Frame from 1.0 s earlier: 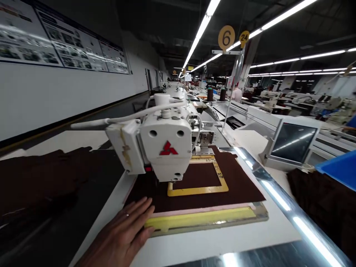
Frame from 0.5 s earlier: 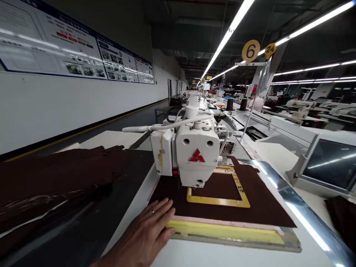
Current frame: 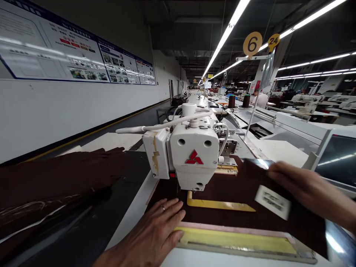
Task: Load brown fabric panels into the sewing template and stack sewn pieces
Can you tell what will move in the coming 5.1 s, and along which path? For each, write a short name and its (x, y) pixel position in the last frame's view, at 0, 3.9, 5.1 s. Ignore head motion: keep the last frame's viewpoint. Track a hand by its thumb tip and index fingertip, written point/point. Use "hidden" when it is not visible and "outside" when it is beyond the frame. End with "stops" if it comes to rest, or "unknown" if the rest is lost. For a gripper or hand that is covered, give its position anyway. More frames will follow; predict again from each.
small brown fabric piece with white label: (281, 204) (216, 186) (217, 185)
left hand: (180, 233)/(187, 212) (196, 185)/(204, 175) unknown
right hand: (256, 172)/(255, 176) (220, 182)/(219, 173) (241, 197)/(231, 176)

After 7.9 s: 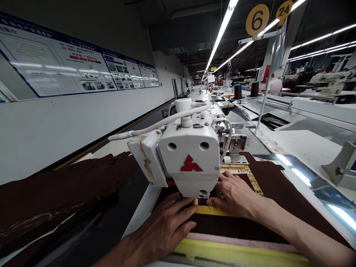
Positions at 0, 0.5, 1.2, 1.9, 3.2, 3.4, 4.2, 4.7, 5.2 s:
right hand: (208, 200)/(211, 190) (208, 201)/(210, 188) (209, 201)/(210, 190) (209, 200)/(211, 192) (210, 201)/(213, 192) (210, 201)/(213, 192) (209, 197)/(207, 184) (207, 197)/(206, 184) (208, 206)/(208, 189)

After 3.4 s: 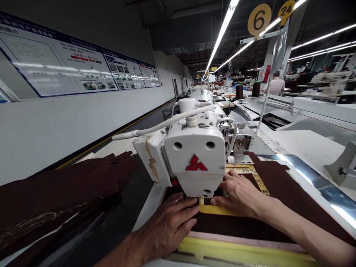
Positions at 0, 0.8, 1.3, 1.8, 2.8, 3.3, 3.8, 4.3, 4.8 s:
large brown fabric panel: (228, 199) (228, 195) (228, 195) (229, 201) (234, 221) (236, 233) stops
small brown fabric piece with white label: (228, 191) (227, 187) (227, 187) (229, 192) (236, 218) (238, 230) (237, 229) (235, 227) (239, 230)
yellow sewing template frame: (231, 191) (230, 186) (230, 187) (232, 192) (239, 217) (240, 229) stops
right hand: (212, 200)/(216, 191) (212, 196)/(209, 183) (210, 196)/(209, 183) (211, 205)/(211, 188) (213, 241)/(207, 198) (211, 245)/(211, 208) (212, 246)/(210, 209) (220, 224)/(214, 211) (234, 224)/(231, 208)

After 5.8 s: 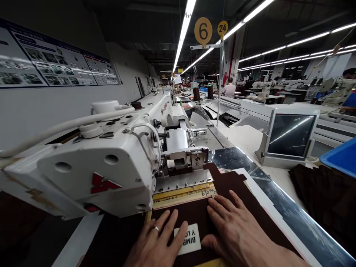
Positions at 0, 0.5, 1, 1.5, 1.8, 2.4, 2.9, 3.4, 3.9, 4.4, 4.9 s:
large brown fabric panel: (186, 234) (188, 241) (187, 243) (185, 244) (182, 245) (172, 246) (158, 250) (145, 254) (128, 260) (112, 265) outside
small brown fabric piece with white label: (187, 234) (190, 239) (189, 241) (187, 242) (184, 242) (175, 243) (161, 247) (147, 252) (129, 257) (112, 263) (105, 266)
yellow sewing template frame: (185, 231) (189, 237) (188, 238) (187, 240) (184, 240) (174, 242) (160, 246) (146, 251) (129, 257) (112, 263) (105, 266)
right hand: (204, 239)/(206, 209) (204, 240)/(206, 211) (203, 242)/(204, 213) (202, 243)/(204, 213) (202, 241)/(202, 213) (188, 243)/(195, 219) (180, 244)/(184, 223) (171, 245)/(174, 228) (161, 244)/(162, 233) (173, 257)/(165, 247) (165, 266)/(162, 251)

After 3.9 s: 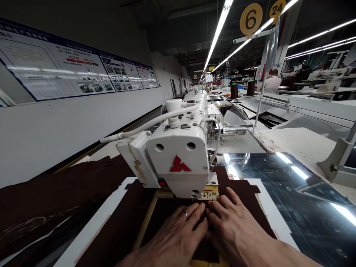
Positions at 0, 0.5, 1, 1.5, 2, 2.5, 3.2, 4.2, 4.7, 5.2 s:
large brown fabric panel: (179, 228) (170, 227) (164, 229) (162, 228) (161, 233) (162, 232) (163, 225) (168, 210) (170, 199) (171, 197)
small brown fabric piece with white label: (179, 226) (170, 226) (165, 225) (165, 225) (164, 228) (163, 227) (165, 220) (168, 204) (173, 193) (173, 192)
yellow sewing template frame: (179, 226) (171, 226) (167, 226) (168, 225) (168, 225) (167, 224) (167, 218) (170, 203) (174, 192) (173, 190)
left hand: outside/(212, 219) outside/(208, 217) (192, 260)/(199, 216) (193, 247)/(202, 211) (183, 252)/(194, 223) outside/(189, 237) outside/(191, 228) (178, 235)/(189, 218) (182, 216)/(192, 203) (181, 213)/(191, 200)
right hand: (204, 226)/(205, 217) (218, 242)/(209, 230) (213, 246)/(208, 232) (215, 244)/(207, 231) outside/(189, 261) outside/(198, 265) outside/(198, 256) (196, 234)/(195, 222) (208, 217)/(206, 214) (212, 211)/(214, 217)

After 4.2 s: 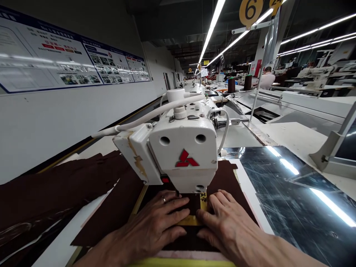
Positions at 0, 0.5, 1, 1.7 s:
large brown fabric panel: (170, 206) (171, 195) (173, 193) (173, 197)
small brown fabric piece with white label: (170, 200) (174, 189) stops
yellow sewing template frame: (170, 199) (173, 188) stops
left hand: (181, 231)/(191, 213) (184, 211)/(194, 198) (184, 208)/(193, 195) (122, 198)/(119, 187)
right hand: (200, 228)/(198, 216) (212, 211)/(209, 208) (215, 204)/(216, 210) (248, 202)/(240, 202)

